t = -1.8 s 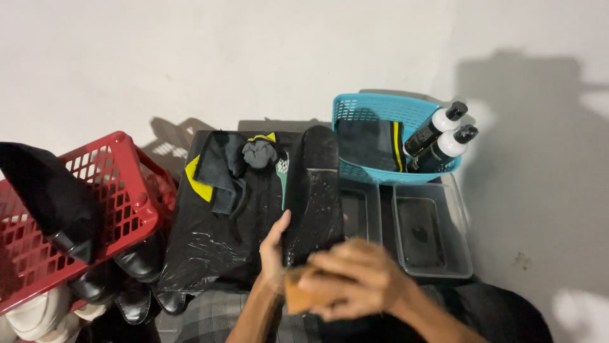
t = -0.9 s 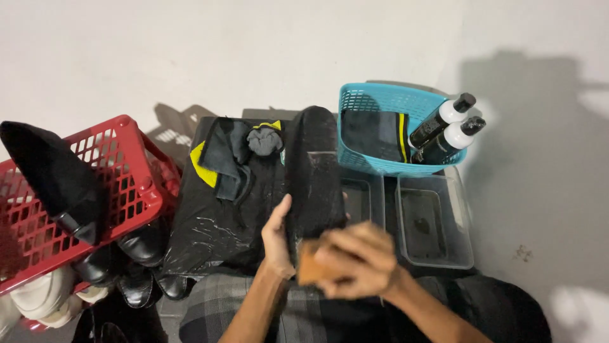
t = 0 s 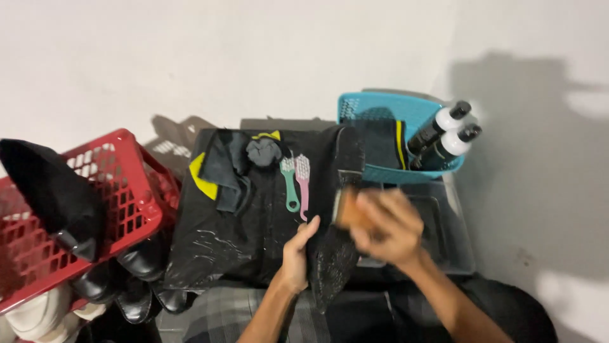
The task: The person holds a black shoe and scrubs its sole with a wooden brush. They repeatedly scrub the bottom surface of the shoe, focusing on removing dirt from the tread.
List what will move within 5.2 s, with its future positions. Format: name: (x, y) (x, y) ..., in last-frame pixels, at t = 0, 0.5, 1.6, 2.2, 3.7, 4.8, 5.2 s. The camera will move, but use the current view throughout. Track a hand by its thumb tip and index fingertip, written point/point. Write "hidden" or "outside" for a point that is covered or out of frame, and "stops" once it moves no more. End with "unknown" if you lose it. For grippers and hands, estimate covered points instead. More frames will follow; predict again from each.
black pointed shoe: (336, 214) (319, 199) (344, 205) (331, 204) (377, 235) (333, 200) (336, 201)
wooden scrub brush: (360, 212) (356, 214) (382, 196) (365, 241) (445, 161) (365, 242) (376, 230)
left hand: (319, 218)/(328, 236) (301, 210)/(326, 208) (337, 210)/(351, 207) (320, 208)/(329, 216) (360, 256)/(353, 253) (318, 206)/(356, 201) (317, 204)/(338, 198)
right hand: (358, 223)/(362, 200) (348, 234)/(354, 198) (372, 211)/(378, 182) (356, 262)/(358, 226) (434, 165)/(456, 144) (355, 260)/(364, 228) (371, 248)/(383, 210)

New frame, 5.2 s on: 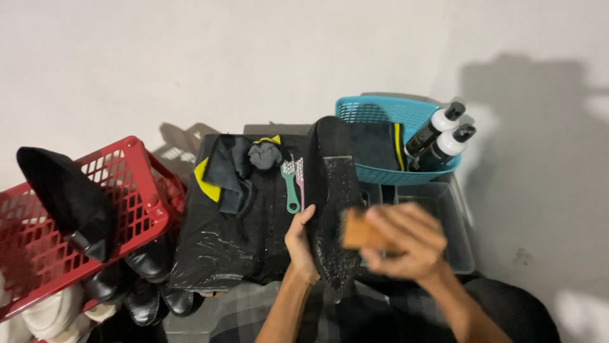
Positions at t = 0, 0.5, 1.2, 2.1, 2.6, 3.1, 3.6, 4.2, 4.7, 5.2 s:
black pointed shoe: (332, 205) (348, 218) (341, 220) (317, 206) (305, 205) (304, 204) (307, 217) (325, 234) (324, 234) (319, 228)
wooden scrub brush: (369, 232) (390, 208) (382, 206) (351, 238) (325, 253) (341, 213) (336, 212) (352, 197) (357, 224) (352, 237)
left hand: (314, 208)/(335, 202) (327, 222)/(343, 223) (311, 224)/(332, 223) (288, 214)/(312, 205) (274, 211)/(288, 208) (273, 218)/(303, 211) (270, 224)/(304, 214) (305, 257)/(311, 249) (320, 273)/(322, 259) (309, 269)/(313, 253)
right hand: (365, 250)/(376, 213) (381, 221)/(392, 195) (376, 217)/(388, 193) (342, 250)/(361, 220) (315, 273)/(330, 238) (333, 227)/(343, 192) (336, 229)/(338, 201) (348, 206)/(351, 183) (355, 238)/(356, 208) (349, 250)/(350, 222)

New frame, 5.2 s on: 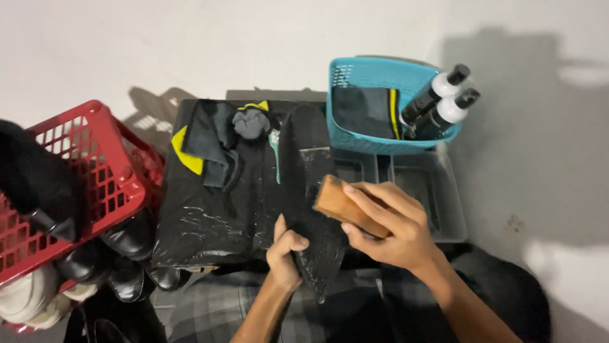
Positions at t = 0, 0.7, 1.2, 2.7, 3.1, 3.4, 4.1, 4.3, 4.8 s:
black pointed shoe: (310, 198) (306, 192) (301, 190) (330, 178) (331, 178) (329, 179) (335, 187) (328, 188) (324, 190)
wooden scrub brush: (350, 206) (303, 140) (307, 127) (355, 117) (354, 107) (355, 107) (343, 116) (336, 118) (336, 123)
left hand: (301, 240)/(304, 224) (297, 233)/(287, 187) (289, 226)/(295, 181) (330, 231)/(314, 171) (324, 238)/(329, 182) (322, 243)/(326, 203) (319, 232)/(327, 197) (314, 233)/(320, 194) (304, 225)/(305, 176)
right hand: (347, 220)/(348, 190) (300, 151)/(306, 121) (306, 141)/(309, 114) (346, 127)/(366, 101) (344, 116)/(361, 90) (347, 121)/(361, 90) (336, 137)/(348, 107) (326, 133)/(336, 103) (328, 136)/(333, 99)

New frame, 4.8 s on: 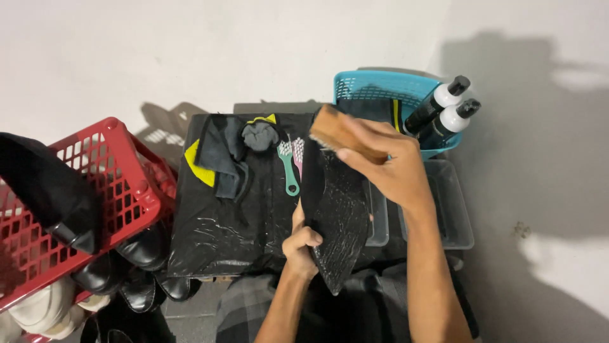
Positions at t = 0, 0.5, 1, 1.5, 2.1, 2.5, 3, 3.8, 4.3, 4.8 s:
black pointed shoe: (334, 198) (322, 187) (279, 185) (278, 193) (281, 192) (312, 205) (307, 210) (321, 197) (324, 185) (323, 182)
wooden scrub brush: (345, 135) (343, 173) (305, 198) (294, 203) (289, 231) (327, 193) (332, 189) (347, 115) (340, 133) (330, 134)
left hand: (316, 232)/(315, 185) (311, 224)/(309, 181) (242, 192)/(297, 199) (249, 209)/(298, 208) (258, 209)/(288, 208) (300, 214)/(324, 227) (308, 221)/(314, 247) (326, 241)/(339, 253) (333, 224)/(339, 225) (327, 222)/(343, 218)
right hand: (338, 147)/(342, 113) (331, 185)/(335, 149) (300, 216)/(301, 179) (276, 214)/(289, 175) (271, 250)/(282, 203) (308, 197)/(325, 166) (309, 196)/(329, 163) (325, 120)/(342, 95) (315, 140)/(335, 112) (307, 144)/(326, 107)

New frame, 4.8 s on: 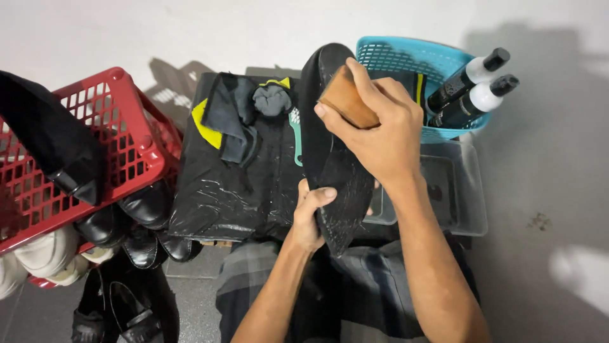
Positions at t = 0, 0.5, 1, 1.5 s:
left hand: (335, 196)/(353, 193) (349, 196)/(371, 195) (342, 200)/(355, 199) (337, 204)/(344, 204)
right hand: (322, 108)/(348, 65) (326, 110)/(350, 66) (325, 112)/(347, 68) (325, 116)/(346, 78)

